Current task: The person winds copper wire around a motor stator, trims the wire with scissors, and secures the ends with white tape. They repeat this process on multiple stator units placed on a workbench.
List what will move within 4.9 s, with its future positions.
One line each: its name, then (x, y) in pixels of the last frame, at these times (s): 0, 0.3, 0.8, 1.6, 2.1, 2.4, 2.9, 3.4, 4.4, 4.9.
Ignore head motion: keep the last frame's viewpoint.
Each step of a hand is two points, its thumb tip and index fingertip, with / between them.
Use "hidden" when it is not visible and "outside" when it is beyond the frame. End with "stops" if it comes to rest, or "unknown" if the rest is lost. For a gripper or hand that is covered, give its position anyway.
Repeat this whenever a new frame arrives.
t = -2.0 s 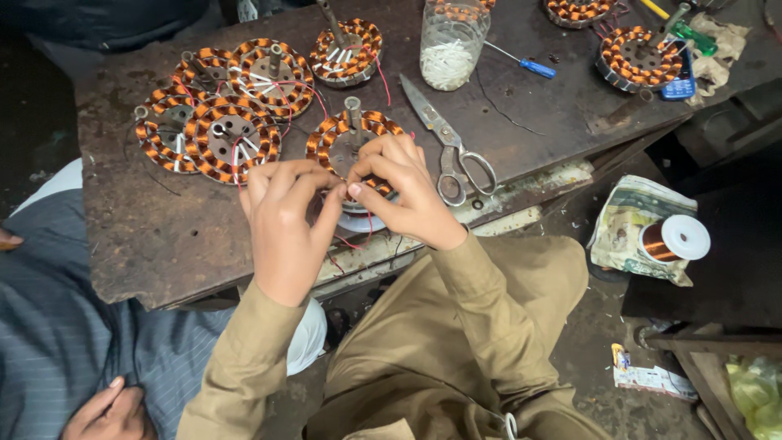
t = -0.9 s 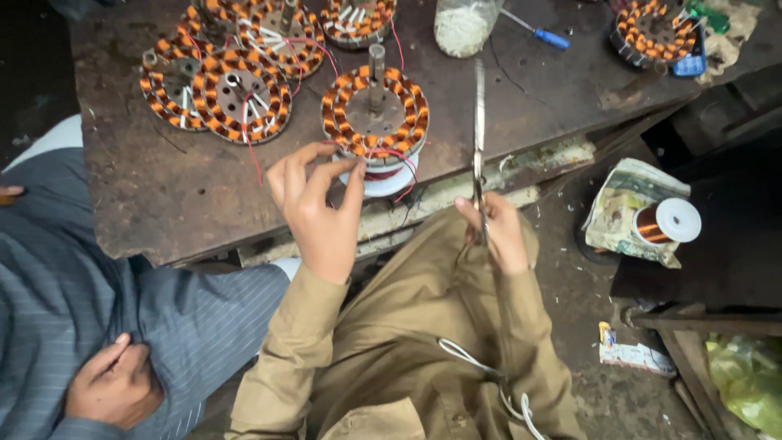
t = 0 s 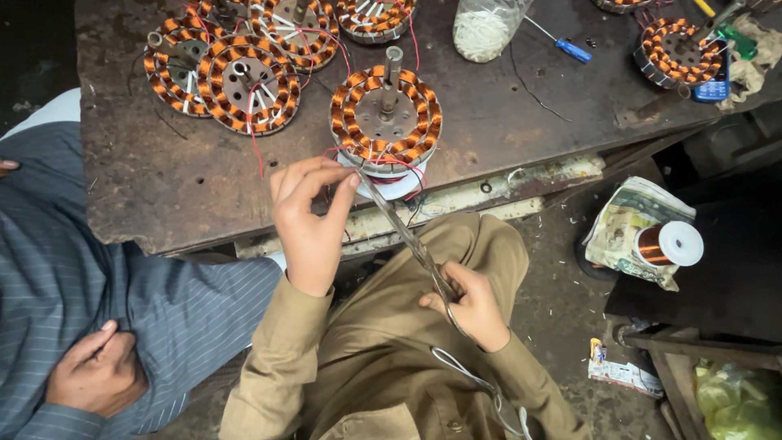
large metal scissors: (419, 251) (420, 250) (412, 234) (406, 247) (406, 250) (407, 254) (407, 251) (408, 255) (475, 123) (463, 115)
red lead wire: (342, 154) (339, 152) (339, 143) (338, 147) (341, 148) (339, 148) (338, 148) (340, 147) (358, 227) hidden
red lead wire: (415, 174) (415, 174) (415, 174) (415, 174) (415, 174) (415, 174) (415, 174) (415, 174) (415, 174) (399, 178)
left hand: (355, 181)/(348, 175) (350, 182)/(344, 175) (365, 168)/(358, 159) (344, 167)/(345, 159) (348, 174)/(347, 163) (345, 174)/(344, 162) (344, 175)/(345, 164) (343, 174)/(344, 163) (369, 145)/(357, 137) (368, 141)/(359, 135)
right hand: (420, 301)/(446, 292) (417, 296)/(453, 288) (410, 276)/(441, 272) (406, 285)/(424, 281) (402, 299)/(424, 293) (406, 296)/(427, 294) (406, 296)/(432, 294) (405, 293)/(433, 295) (460, 161)/(501, 158) (394, 184)/(410, 180)

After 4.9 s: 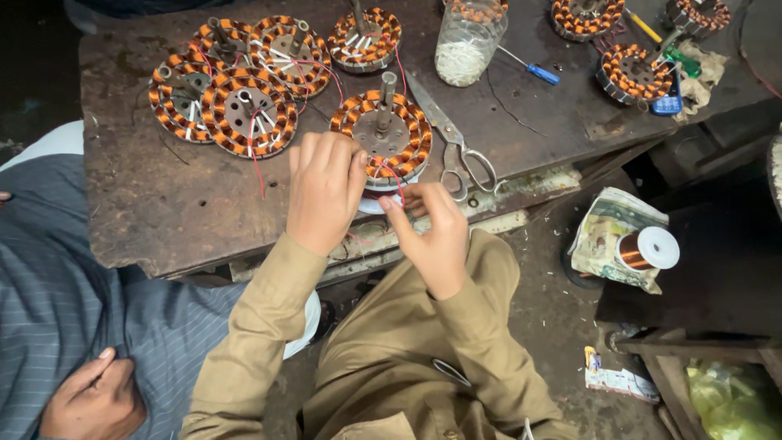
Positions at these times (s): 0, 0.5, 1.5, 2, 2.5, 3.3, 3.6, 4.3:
white insulating sleeve: hidden hidden hidden hidden hidden (454, 241) (432, 233) (437, 207)
red lead wire: hidden hidden (329, 199) (341, 197) (316, 233) (328, 187) (331, 172) (395, 226)
left hand: (365, 158)/(357, 153) (362, 165)/(355, 152) (329, 261)/(324, 254) (333, 225)/(327, 216) (296, 309)/(305, 293) (330, 236)/(351, 211) (336, 212)/(345, 201) (389, 238)/(393, 221)
right hand: (391, 197)/(405, 193) (404, 194)/(417, 187) (467, 51)/(464, 48) (483, 27)/(486, 24) unknown

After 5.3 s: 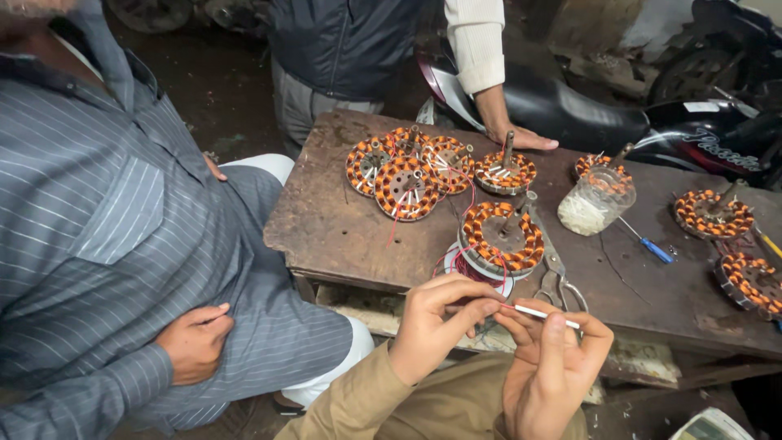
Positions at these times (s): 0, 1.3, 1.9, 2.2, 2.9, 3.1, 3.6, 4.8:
white insulating sleeve: (544, 315) (497, 306) (476, 288) (468, 291) (470, 287) (480, 290) (494, 289) (504, 279)
red lead wire: (505, 301) (528, 318) (490, 322) (471, 337) (471, 270) (486, 316) (478, 268) (478, 267)
left hand: (490, 304)/(497, 295) (470, 303)/(489, 280) (467, 279)/(481, 268) (466, 267)/(475, 246) (467, 262)/(479, 244) (467, 264)/(477, 242) (468, 263)/(476, 250) (464, 259)/(471, 256)
right hand: (558, 322)/(570, 313) (503, 310)/(517, 309) (517, 355)/(516, 345) (495, 374)/(499, 362) (464, 296)/(457, 293) (474, 296)/(469, 291) (487, 287)/(491, 282) (499, 281)/(506, 272)

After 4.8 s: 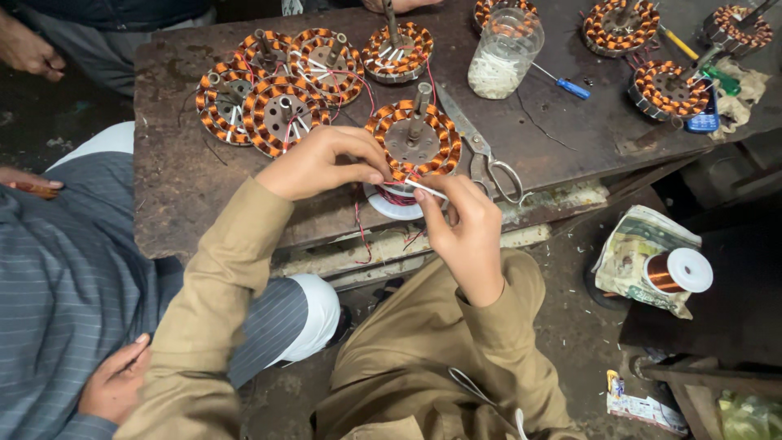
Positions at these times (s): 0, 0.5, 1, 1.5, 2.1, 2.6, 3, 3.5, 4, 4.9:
white insulating sleeve: (425, 188) (424, 181) (419, 184) (402, 184) (410, 172) (388, 174) (394, 164) stops
red lead wire: (396, 183) (396, 179) (397, 179) (418, 179) (443, 179) (444, 172) stops
red lead wire: (427, 195) (427, 195) (427, 195) (427, 195) (427, 195) (427, 195) (427, 195) (427, 195) (427, 199) (413, 226)
left hand: (378, 181)/(385, 173) (380, 186)/(388, 174) (387, 189)/(389, 172) (388, 187)/(389, 172) (382, 177)/(386, 165) (377, 186)/(387, 159) (341, 215)/(335, 193) (353, 252)/(350, 241) (430, 245)/(423, 239) (451, 269)/(443, 250)
right hand: (421, 192)/(425, 181) (421, 186)/(423, 174) (418, 190)/(418, 177) (410, 184)/(416, 182) (412, 180)/(426, 172) (401, 172)/(409, 169) (520, 52)/(526, 44) (492, 80)/(493, 66) (513, 58)/(504, 46) (478, 296)/(493, 297)

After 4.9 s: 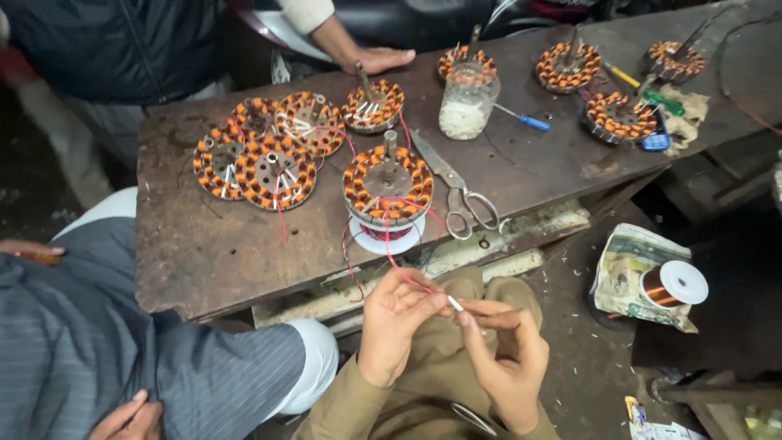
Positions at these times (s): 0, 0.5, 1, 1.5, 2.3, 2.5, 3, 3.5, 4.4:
white insulating sleeve: (457, 306) (456, 308) (448, 299) (434, 290) (441, 272) (437, 266) (410, 258) (401, 238) (401, 226)
red lead wire: (391, 258) (378, 258) (367, 261) (365, 262) (386, 239) (399, 234) (394, 228) (414, 260) (432, 254)
left hand: (438, 299)/(428, 280) (427, 288)/(418, 270) (417, 281)/(407, 268) (414, 282)/(410, 272) (403, 261)/(422, 259) (398, 255)/(414, 252) (398, 251)/(409, 242) (390, 232)/(377, 207) (379, 212)/(372, 197)
right hand: (466, 322)/(480, 322) (449, 308)/(455, 296) (442, 297)/(446, 288) (441, 295)/(443, 282) (435, 272)/(439, 262) (435, 264)/(439, 254) (428, 282)/(430, 263) (406, 267)/(411, 251) (413, 243)/(417, 239)

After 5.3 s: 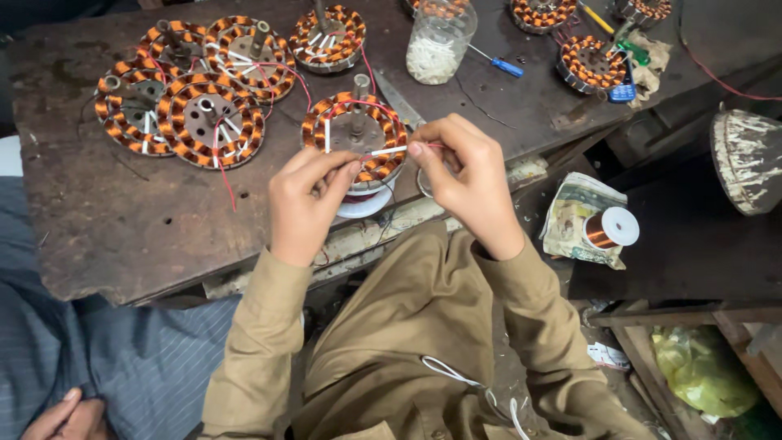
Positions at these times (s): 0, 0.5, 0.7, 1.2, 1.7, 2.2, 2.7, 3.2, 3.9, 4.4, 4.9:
white insulating sleeve: (390, 150) (383, 150) (378, 152) (380, 147) (359, 159) (358, 156) (354, 160) (361, 154) (358, 152) (349, 165) (358, 151)
red lead wire: (430, 145) (418, 138) (414, 137) (399, 135) hidden hidden hidden hidden hidden hidden (414, 139)
thin black lead wire: (389, 222) (389, 222) (389, 222) (389, 222) (389, 222) (389, 222) (389, 222) (389, 222) (389, 222) (389, 222) (391, 197)
left hand: (354, 168)/(352, 158) (355, 171)/(353, 157) (355, 171)/(352, 159) (355, 169)/(352, 157) (336, 174)/(330, 163) (332, 176)/(326, 161) (337, 179)/(332, 165) (335, 179)/(330, 169) (337, 180)/(336, 164) (336, 194)/(331, 159) (351, 189)/(350, 169)
right hand: (413, 146)/(417, 142) (406, 140)/(409, 136) (402, 140)/(405, 137) (397, 127)/(398, 144) (374, 157)/(387, 150) (363, 159)/(366, 151) (357, 155)/(374, 151) (363, 164)/(370, 148) (363, 162)/(368, 140) (354, 158)/(356, 143) (390, 200)/(405, 184)

